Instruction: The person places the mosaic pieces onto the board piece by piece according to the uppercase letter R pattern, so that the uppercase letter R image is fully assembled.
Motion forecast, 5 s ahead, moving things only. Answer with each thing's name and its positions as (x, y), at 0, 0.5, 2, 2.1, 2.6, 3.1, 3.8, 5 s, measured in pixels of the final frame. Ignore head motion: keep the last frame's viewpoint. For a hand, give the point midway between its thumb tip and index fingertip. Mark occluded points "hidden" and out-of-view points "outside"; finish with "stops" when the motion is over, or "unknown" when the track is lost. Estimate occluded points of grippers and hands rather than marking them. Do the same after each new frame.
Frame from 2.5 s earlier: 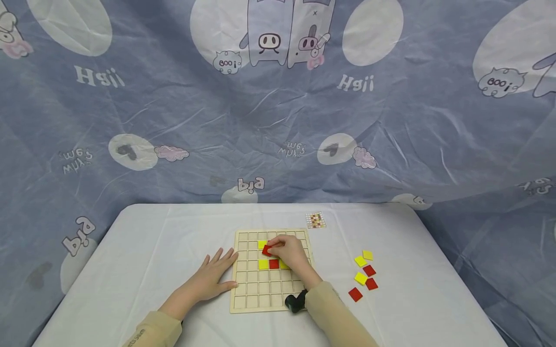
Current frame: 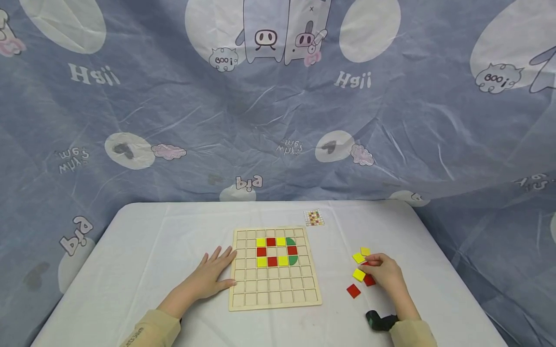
red square tile: (367, 265) (368, 264) (264, 271) stops
right hand: (372, 264) (373, 267) (271, 270) (269, 271) (269, 272) (276, 265) (360, 243) (371, 252)

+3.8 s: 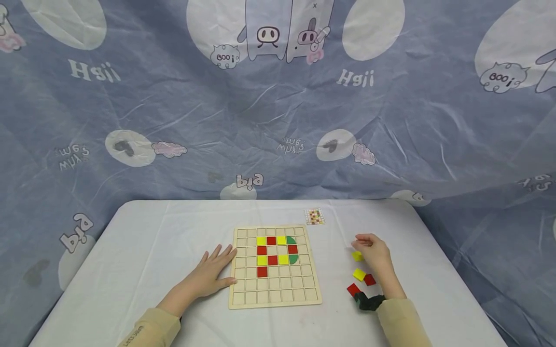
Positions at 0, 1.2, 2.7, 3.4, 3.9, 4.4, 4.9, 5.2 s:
yellow square tile: hidden (366, 250) (262, 283) stops
red square tile: (353, 289) (353, 289) (353, 289) (353, 289) (353, 288) (353, 287) (352, 287) (338, 281)
right hand: (361, 242) (371, 252) (269, 283) (277, 277) (334, 269) (359, 289) (357, 290) (341, 283)

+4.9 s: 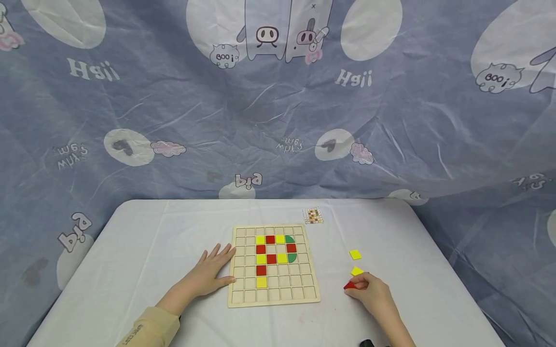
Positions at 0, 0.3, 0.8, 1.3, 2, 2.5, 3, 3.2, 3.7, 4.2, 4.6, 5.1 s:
red square tile: (350, 285) (336, 279) (285, 287) (263, 292) stops
yellow square tile: (357, 272) (357, 272) (357, 272) (357, 272) (357, 272) (357, 272) (357, 272) (357, 272) (358, 271) (346, 268) (317, 268) (283, 268)
right hand: (355, 288) (340, 282) (290, 288) (270, 292) (268, 293) (304, 269) (357, 262) (362, 265) (363, 273) (352, 270) (322, 269) (289, 267)

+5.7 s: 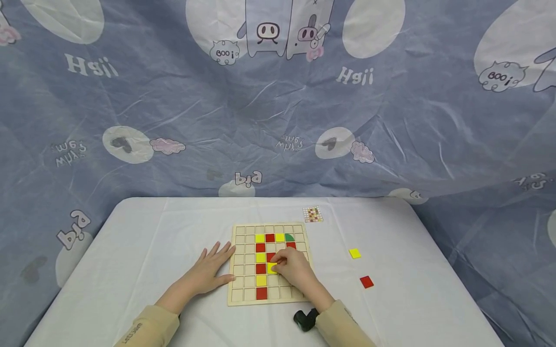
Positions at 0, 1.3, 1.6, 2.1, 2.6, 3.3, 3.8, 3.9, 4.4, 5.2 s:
red square tile: (367, 281) hidden hidden (365, 279) (350, 275) (295, 278) (285, 279) stops
right hand: (277, 267) (347, 265) (366, 273) (371, 278) (354, 276) (299, 275) (288, 277) (288, 277) (289, 277) (354, 247)

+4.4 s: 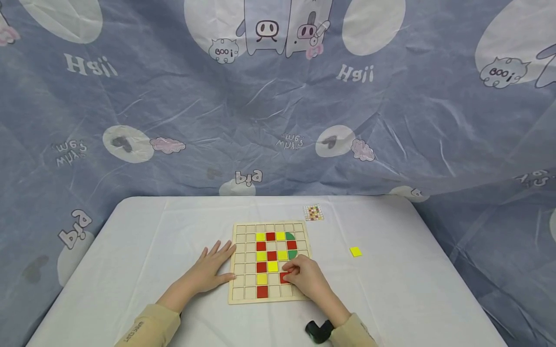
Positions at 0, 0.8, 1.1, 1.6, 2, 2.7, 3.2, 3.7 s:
yellow square tile: (355, 252) (354, 252) (354, 252) (354, 250) (342, 252) (303, 279) (299, 289) hidden
right hand: (290, 275) (354, 245) (362, 248) (362, 251) (349, 251) (309, 277) (303, 287) unknown

